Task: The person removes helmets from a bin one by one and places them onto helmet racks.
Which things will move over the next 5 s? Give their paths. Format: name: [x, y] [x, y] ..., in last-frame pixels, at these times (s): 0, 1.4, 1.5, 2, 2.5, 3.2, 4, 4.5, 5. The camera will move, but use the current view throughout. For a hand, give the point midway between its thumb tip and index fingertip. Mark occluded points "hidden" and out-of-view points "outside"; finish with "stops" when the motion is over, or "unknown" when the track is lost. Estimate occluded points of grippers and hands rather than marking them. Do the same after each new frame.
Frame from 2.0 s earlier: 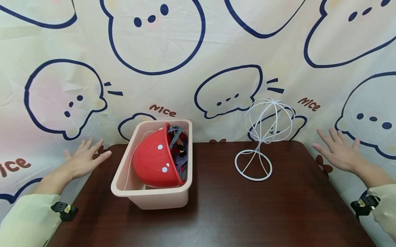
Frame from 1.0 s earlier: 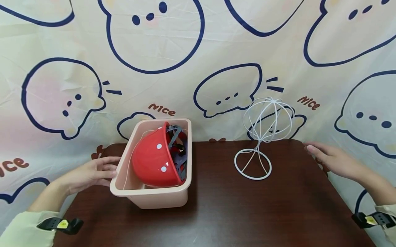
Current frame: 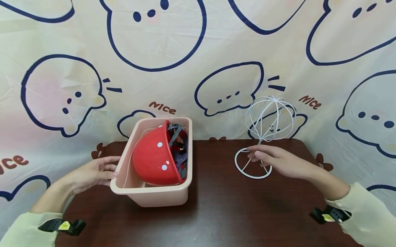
red hard hat: [157, 154] [157, 154] [157, 154] [157, 154] [156, 154] [156, 150] [155, 136] [156, 125] [164, 115]
right hand: [248, 152] [169, 155] [165, 157] [163, 162] [164, 158] [168, 145] [170, 128] [175, 116] [188, 108]

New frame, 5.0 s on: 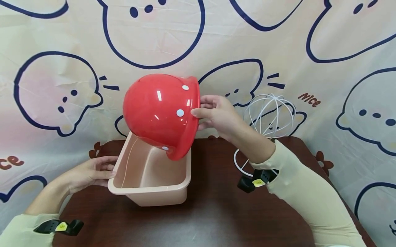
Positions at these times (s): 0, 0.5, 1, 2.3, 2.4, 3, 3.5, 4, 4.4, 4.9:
red hard hat: [162, 114] [172, 108] [179, 102] [191, 103] [193, 100] [221, 87] [253, 79] [268, 76] [278, 78] [280, 90]
left hand: [115, 166] [112, 148] [143, 138] [160, 127] [163, 124] [190, 113] [219, 105] [235, 101] [244, 104] [248, 112]
right hand: [186, 106] [201, 108] [208, 113] [217, 128] [219, 125] [247, 114] [277, 109] [292, 104] [300, 106] [302, 116]

